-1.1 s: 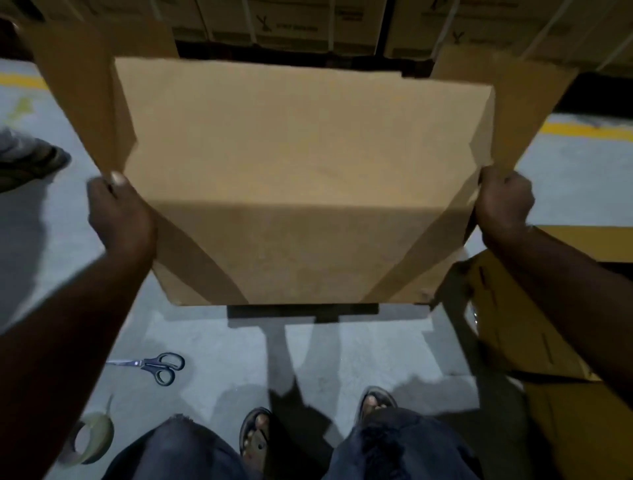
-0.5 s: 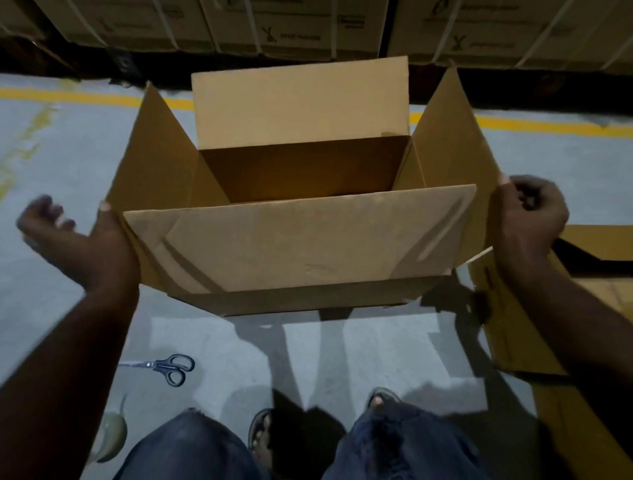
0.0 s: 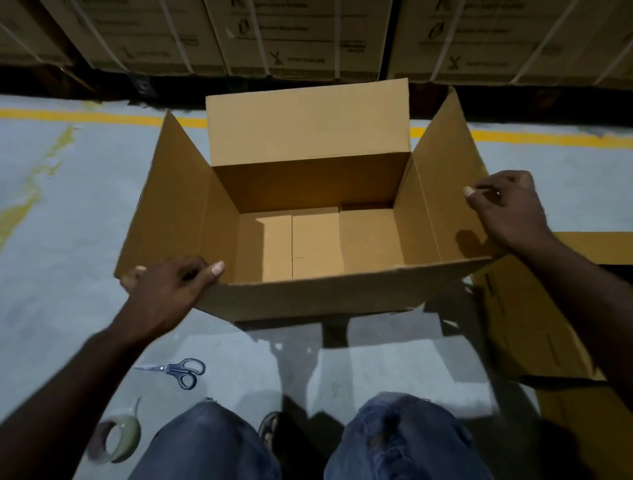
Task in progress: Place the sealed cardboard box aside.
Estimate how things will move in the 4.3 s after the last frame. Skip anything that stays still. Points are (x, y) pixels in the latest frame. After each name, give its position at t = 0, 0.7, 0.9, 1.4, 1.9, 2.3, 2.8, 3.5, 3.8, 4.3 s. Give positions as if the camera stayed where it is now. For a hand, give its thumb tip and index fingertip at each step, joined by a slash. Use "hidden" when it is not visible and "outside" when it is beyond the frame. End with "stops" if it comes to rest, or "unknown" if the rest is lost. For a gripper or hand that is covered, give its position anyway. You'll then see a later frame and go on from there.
plain brown cardboard box: (315, 218) (306, 233) (311, 232) (314, 232) (312, 219) (312, 218) (315, 219) (314, 217) (314, 211) (314, 226)
left hand: (223, 266)/(206, 291) (185, 261)/(183, 253) (259, 297)/(251, 279) (265, 295)/(252, 284) (257, 223)/(251, 250) (284, 239)/(274, 226) (290, 269)/(267, 229) (287, 274)/(268, 259) (286, 270)/(269, 248) (286, 272)/(268, 250)
right hand: (468, 190)/(477, 184) (376, 286)/(380, 265) (375, 283)/(381, 260) (415, 384)/(381, 297) (384, 259)/(392, 227) (380, 237)/(391, 218) (382, 243)/(395, 207) (393, 135)/(418, 136) (427, 93)/(412, 118) (398, 186)/(416, 179)

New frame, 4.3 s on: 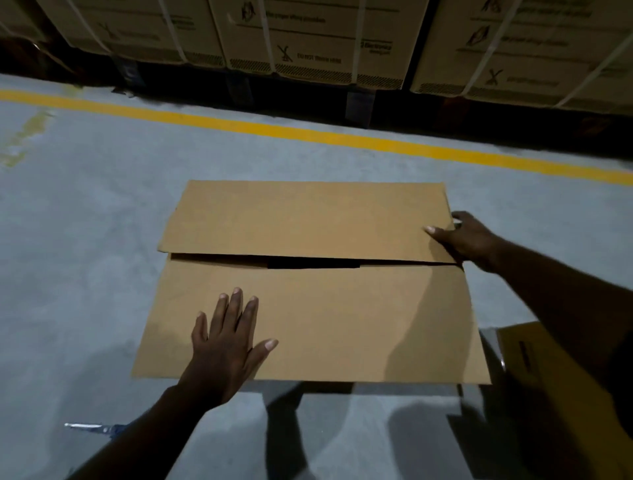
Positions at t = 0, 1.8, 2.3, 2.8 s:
plain brown cardboard box: (313, 272) hidden hidden outside

